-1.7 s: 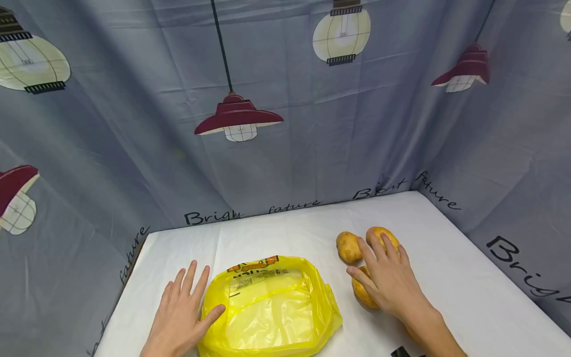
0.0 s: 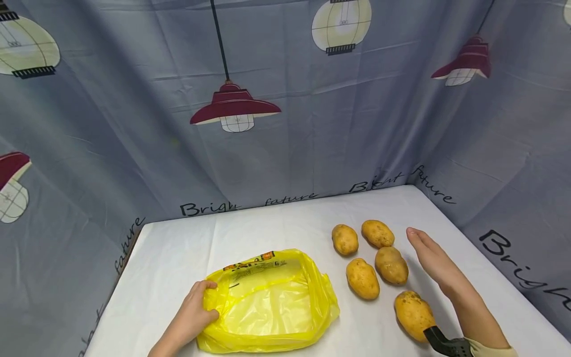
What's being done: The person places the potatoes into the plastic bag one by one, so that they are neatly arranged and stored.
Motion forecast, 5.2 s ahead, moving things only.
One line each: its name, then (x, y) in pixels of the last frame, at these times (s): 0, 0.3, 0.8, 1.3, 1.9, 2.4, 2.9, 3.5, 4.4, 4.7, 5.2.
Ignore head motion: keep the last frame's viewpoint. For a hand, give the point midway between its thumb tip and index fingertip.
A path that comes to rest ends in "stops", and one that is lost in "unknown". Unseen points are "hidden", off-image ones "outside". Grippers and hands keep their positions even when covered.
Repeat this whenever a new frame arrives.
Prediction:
yellow potato: (415, 315) (415, 315) (415, 315) (415, 315) (414, 315) (399, 314) (398, 314) (397, 312) (349, 270) (332, 255) (306, 262)
right hand: (418, 231) (418, 233) (429, 245) (450, 278) (416, 297) (392, 306) (390, 301) (389, 299) (341, 260) (325, 250) (296, 260)

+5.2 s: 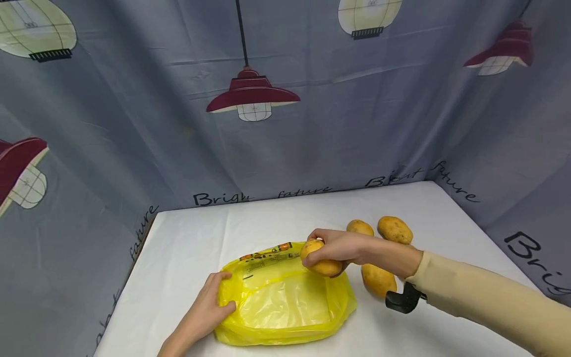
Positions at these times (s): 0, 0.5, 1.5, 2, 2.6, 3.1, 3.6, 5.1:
yellow potato: (322, 259) (307, 265) (304, 268) (306, 268) (307, 270) (310, 270) stops
right hand: (312, 256) (298, 265) (299, 265) (300, 263) (300, 267) (300, 265) (306, 250) (435, 237)

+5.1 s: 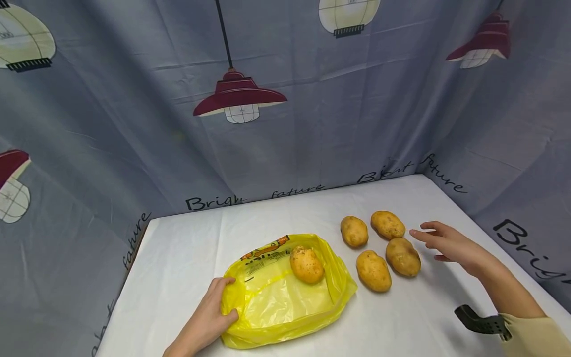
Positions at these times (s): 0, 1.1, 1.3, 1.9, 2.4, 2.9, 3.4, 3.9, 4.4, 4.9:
brownish yellow potato: (403, 257) (402, 256) (399, 255) (401, 248) (384, 239) (346, 234) (301, 252) (282, 264) (275, 272) (275, 273)
right hand: (425, 229) (406, 245) (403, 245) (405, 238) (385, 229) (345, 230) (302, 249) (282, 263) (275, 270) (274, 278)

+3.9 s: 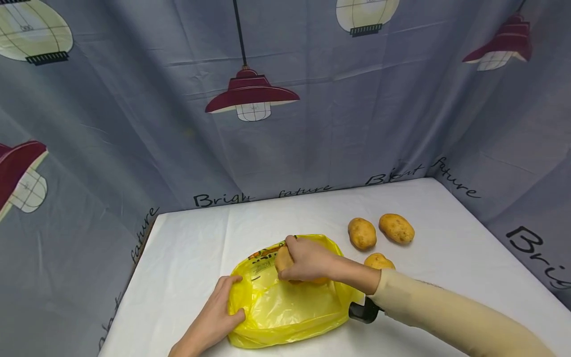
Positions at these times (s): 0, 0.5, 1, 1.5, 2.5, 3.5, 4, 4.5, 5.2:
brownish yellow potato: (289, 264) (282, 272) (281, 273) (283, 273) stops
right hand: (289, 263) (282, 270) (280, 278) (281, 278) (299, 250) (393, 241) (415, 253) (433, 247) (415, 218)

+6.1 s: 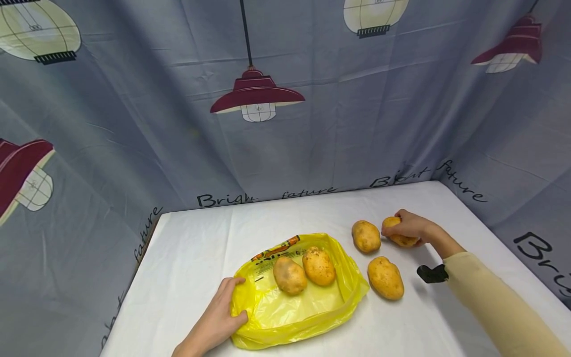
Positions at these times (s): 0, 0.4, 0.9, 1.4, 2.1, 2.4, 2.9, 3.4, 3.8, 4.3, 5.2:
yellow potato: (401, 232) (401, 232) (402, 227) (377, 228) (333, 246) (310, 257) (274, 274) (255, 285) (249, 290) (251, 288) (251, 285)
right hand: (397, 227) (398, 227) (399, 224) (372, 222) (327, 245) (307, 258) (273, 277) (254, 288) (250, 293) stops

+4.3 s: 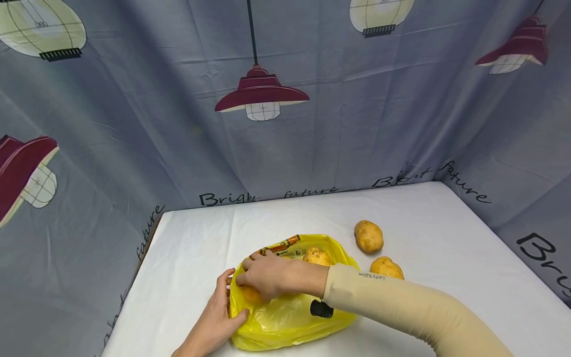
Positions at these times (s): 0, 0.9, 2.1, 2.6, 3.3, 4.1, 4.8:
right hand: (255, 292) (255, 293) (277, 270) (322, 256) (382, 255) (410, 260) (382, 272)

